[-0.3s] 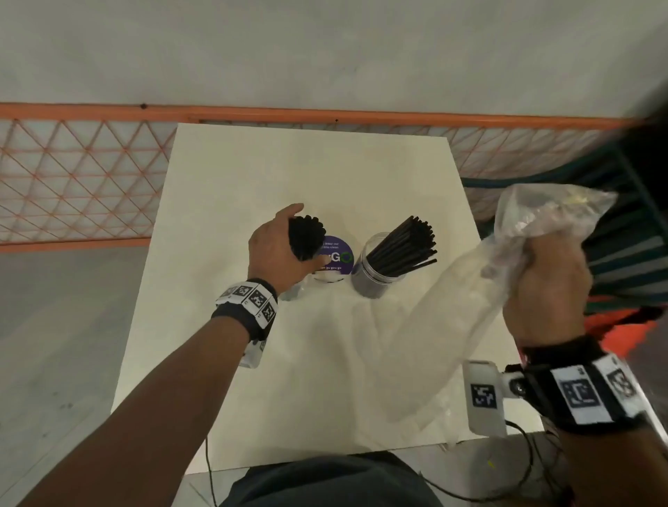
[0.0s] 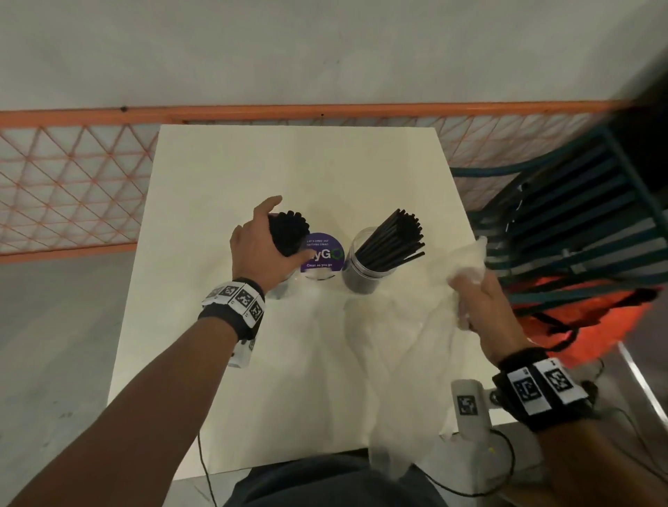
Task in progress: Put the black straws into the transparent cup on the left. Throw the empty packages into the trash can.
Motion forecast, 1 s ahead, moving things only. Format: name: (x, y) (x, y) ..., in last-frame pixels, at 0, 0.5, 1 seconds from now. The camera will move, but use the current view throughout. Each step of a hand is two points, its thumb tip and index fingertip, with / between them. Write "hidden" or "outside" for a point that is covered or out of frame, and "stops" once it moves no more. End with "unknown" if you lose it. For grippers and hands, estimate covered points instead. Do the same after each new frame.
empty clear plastic bag: (423, 361) (399, 377) (396, 376)
left hand: (315, 253)/(280, 202) (322, 255)/(274, 198) (299, 236)/(241, 197)
right hand: (453, 276)/(454, 276) (379, 352)/(418, 314) (403, 340)/(407, 320)

